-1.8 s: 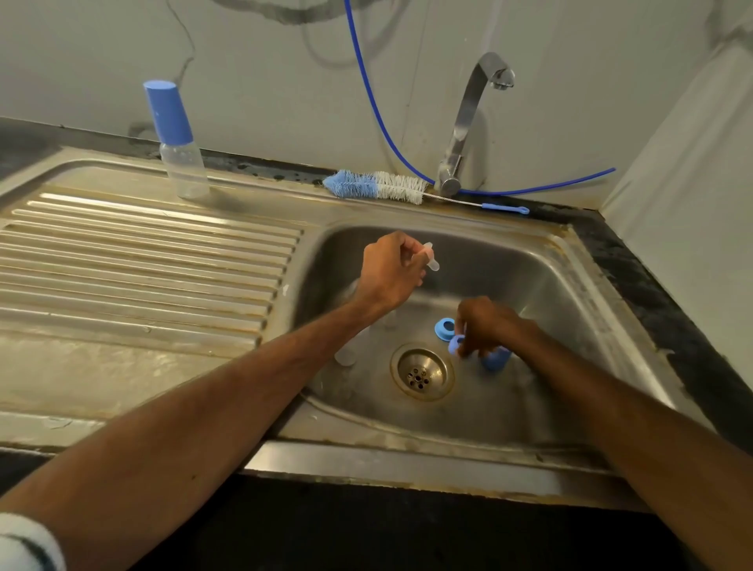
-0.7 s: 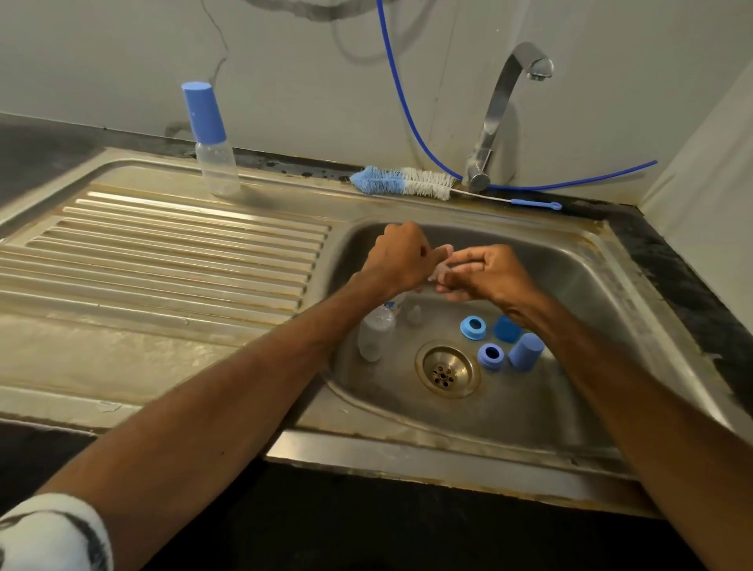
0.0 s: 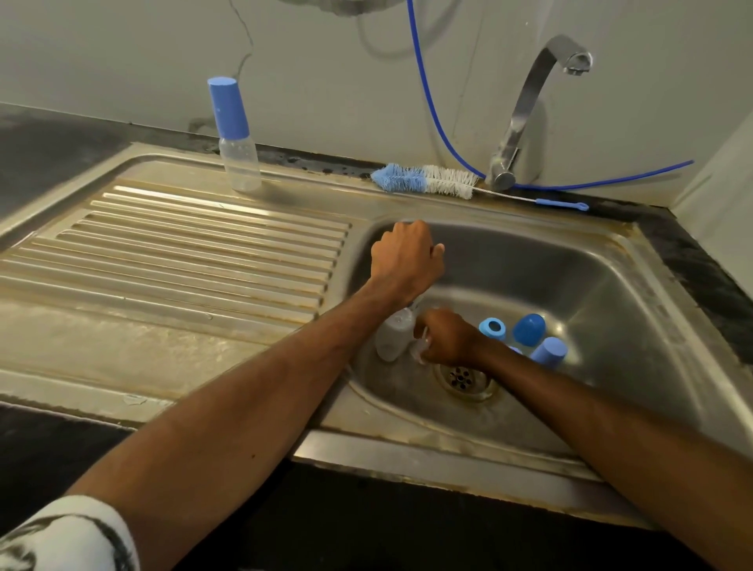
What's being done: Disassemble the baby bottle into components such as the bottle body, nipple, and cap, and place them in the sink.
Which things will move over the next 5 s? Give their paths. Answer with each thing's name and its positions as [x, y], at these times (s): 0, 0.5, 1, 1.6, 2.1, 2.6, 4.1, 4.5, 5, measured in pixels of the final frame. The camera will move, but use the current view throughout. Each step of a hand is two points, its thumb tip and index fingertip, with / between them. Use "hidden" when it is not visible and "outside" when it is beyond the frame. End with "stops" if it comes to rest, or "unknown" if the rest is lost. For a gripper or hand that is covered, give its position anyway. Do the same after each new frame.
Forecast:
plain clear baby bottle body: [241, 164] [241, 164] [241, 164] [323, 168] [500, 238] [483, 260] [467, 285] [466, 292] [467, 301]
tall lavender-blue bottle cap: [228, 108] [228, 108] [228, 108] [343, 116] [560, 189] [539, 218] [570, 229] [545, 288] [562, 382]
lavender bottle collar ring: hidden hidden hidden hidden hidden hidden [488, 242] [491, 250] [496, 261]
clear silicone nipple: hidden hidden hidden hidden hidden hidden [498, 221] [502, 232] [509, 245]
left hand: [439, 241]/[422, 256] [400, 143]/[379, 184] [272, 166]/[187, 118] [348, 181]/[322, 143] [526, 259]/[493, 223] [508, 282]/[492, 257] [497, 250]/[494, 241] [503, 260]/[499, 248] [509, 273]/[501, 260]
right hand: [423, 357]/[422, 339] [402, 225]/[400, 228] [286, 178]/[284, 170] [318, 127]/[352, 114] [523, 206]/[530, 210] [508, 237]/[523, 225] [574, 229]/[560, 227] [538, 286]/[542, 286] [561, 391]/[576, 370]

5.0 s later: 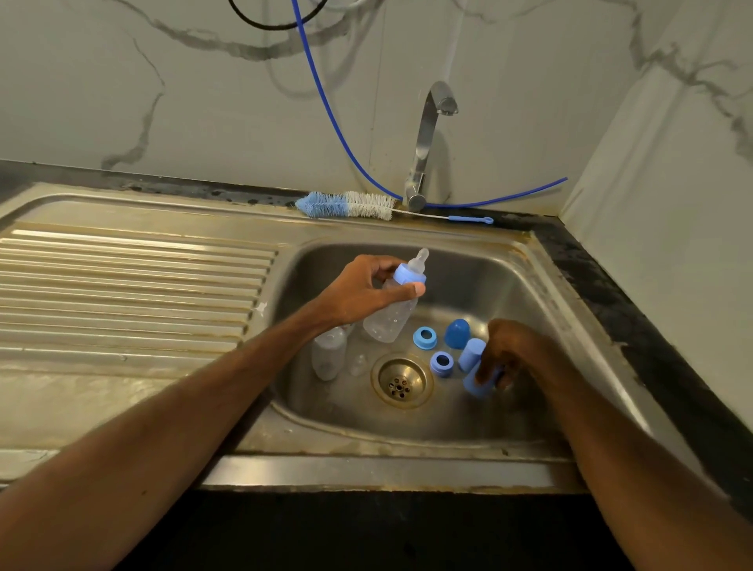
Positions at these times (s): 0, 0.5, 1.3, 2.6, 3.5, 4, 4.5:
plain clear baby bottle body: [389, 314] [388, 319] [404, 279] [393, 265] [340, 384] [319, 392] [316, 396]
lavender bottle collar ring: [409, 276] [411, 281] [438, 274] [430, 272] [402, 319] [398, 327] [399, 331]
clear silicone nipple: [419, 260] [422, 266] hidden hidden [419, 312] [417, 319] [416, 322]
left hand: [420, 285]/[415, 274] [423, 291]/[415, 278] [416, 303]/[402, 257] [393, 241]/[382, 265] [359, 376]/[335, 340] [340, 393]/[318, 338] [349, 394]/[317, 345]
right hand: [481, 386]/[492, 366] [461, 383]/[485, 364] [436, 276]/[437, 266] [431, 282]/[426, 259] [401, 335]/[396, 309] [399, 341]/[394, 317] [400, 346]/[395, 321]

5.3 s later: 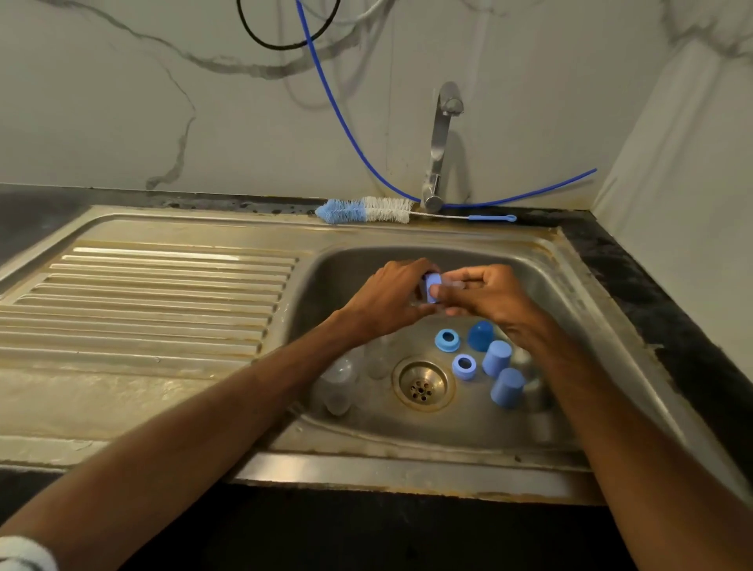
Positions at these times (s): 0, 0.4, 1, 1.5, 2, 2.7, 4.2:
lavender bottle collar ring: [433, 287] [429, 288] [429, 284] [430, 299] [440, 287] [463, 364] [472, 391]
clear silicone nipple: hidden hidden hidden [420, 301] [408, 287] [413, 298] [391, 375]
left hand: [444, 308]/[436, 277] [440, 305]/[436, 277] [439, 293]/[434, 278] [440, 302]/[430, 278] [428, 289]/[426, 280] [426, 299]/[416, 302] [390, 281]/[380, 300]
right hand: [435, 293]/[439, 282] [446, 294]/[444, 283] [442, 290]/[440, 280] [437, 307]/[424, 301] [444, 283]/[441, 282] [469, 373]/[465, 361] [388, 386]/[391, 371]

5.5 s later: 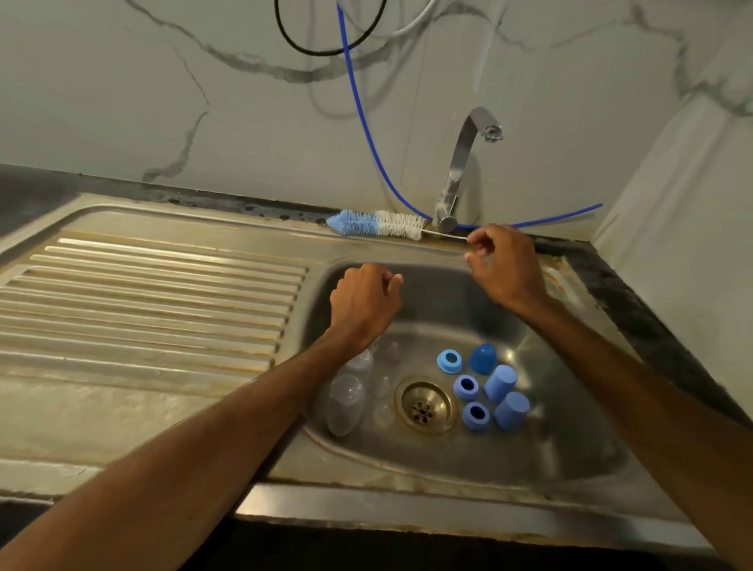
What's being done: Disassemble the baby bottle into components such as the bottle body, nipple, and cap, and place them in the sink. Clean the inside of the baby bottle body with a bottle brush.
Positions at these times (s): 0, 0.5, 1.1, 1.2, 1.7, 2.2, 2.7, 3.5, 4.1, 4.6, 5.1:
blue and white bottle brush: [408, 227] [408, 227] [411, 226] [417, 228] [425, 250] [429, 257] [439, 235] [439, 279] [436, 273] [463, 281] [471, 297]
small clear bottle body with blue print: [381, 332] [381, 332] [381, 332] [381, 332] [385, 333] [388, 334] [377, 255] [331, 221] [368, 225] [411, 243] [409, 251]
left hand: [397, 275]/[391, 298] [395, 277]/[388, 299] [393, 277]/[385, 299] [389, 278]/[382, 302] [394, 341]/[377, 310] [378, 331]/[370, 288] [365, 235]/[361, 243] [322, 202]/[332, 226] [366, 210]/[374, 229] [397, 224]/[404, 239] [394, 234]/[395, 245]
right hand: [472, 258]/[472, 245] [465, 238]/[468, 237] [470, 238]/[469, 245] [478, 246]/[477, 251] [483, 293]/[475, 294] [484, 295]/[477, 297] [487, 294]/[482, 292] [503, 310]/[496, 322] [496, 307]/[488, 312] [554, 320]/[558, 347] [557, 333]/[598, 369]

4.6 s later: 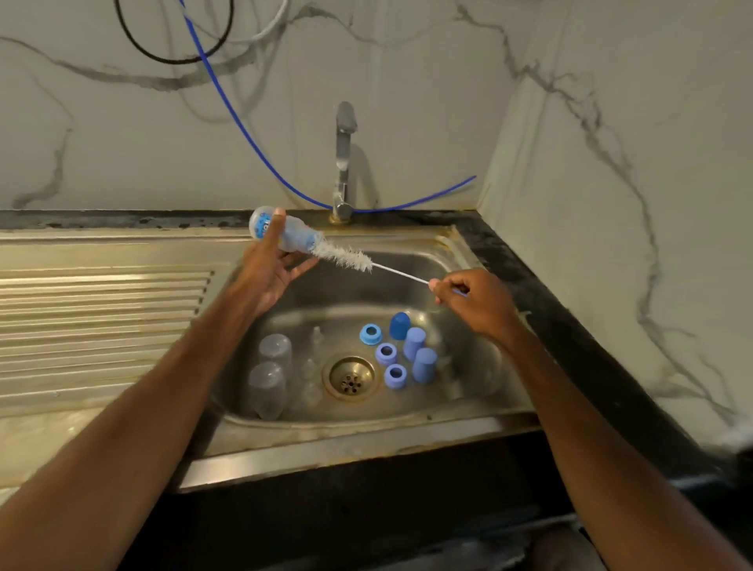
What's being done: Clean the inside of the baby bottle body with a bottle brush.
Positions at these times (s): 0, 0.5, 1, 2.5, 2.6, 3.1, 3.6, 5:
blue and white bottle brush: [354, 259] [362, 271] [360, 262] [343, 259] [340, 267] [344, 264] [345, 269] [330, 256]
small clear bottle body with blue print: [284, 231] [287, 238] [276, 235] [273, 236] [275, 236] [276, 237] [259, 234] [267, 229]
left hand: [285, 216]/[298, 229] [284, 226]/[292, 237] [276, 222]/[281, 233] [274, 227]/[276, 235] [273, 226]/[280, 235] [276, 229]/[279, 237] [257, 224]/[264, 232] [254, 219]/[265, 226]
right hand: [432, 279]/[441, 301] [433, 289]/[471, 313] [442, 274]/[450, 290] [427, 295]/[429, 298] [432, 284]/[432, 312] [426, 288]/[427, 316] [434, 296]/[433, 300] [414, 289]/[417, 299]

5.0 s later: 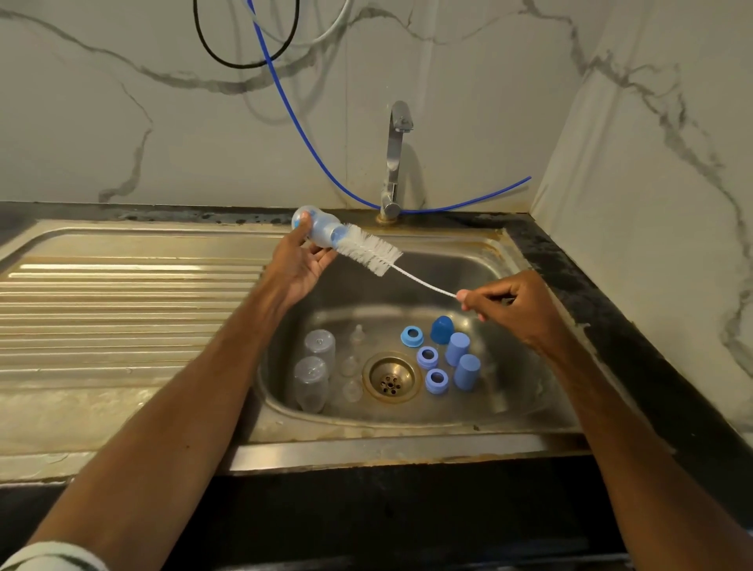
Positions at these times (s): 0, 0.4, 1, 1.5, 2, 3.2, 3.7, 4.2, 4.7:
blue and white bottle brush: [380, 255] [384, 259] [386, 256] [395, 262] [390, 259] [389, 264] [384, 260] [385, 265] [378, 261]
small clear bottle body with blue print: [319, 227] [301, 226] [299, 223] [314, 228] [313, 231] [330, 240] [324, 237] [323, 236] [316, 235]
left hand: [307, 216]/[316, 224] [298, 216]/[304, 222] [302, 215]/[296, 221] [313, 219]/[314, 223] [311, 221]/[316, 226] [326, 229]/[325, 234] [320, 226]/[326, 236] [318, 226]/[322, 231] [311, 225]/[319, 231]
right hand: [464, 293]/[466, 304] [469, 293]/[472, 314] [466, 285]/[480, 316] [472, 294]/[476, 307] [470, 294]/[475, 307] [467, 290]/[474, 317] [463, 298]/[469, 300] [468, 284]/[476, 318] [455, 299]/[457, 306]

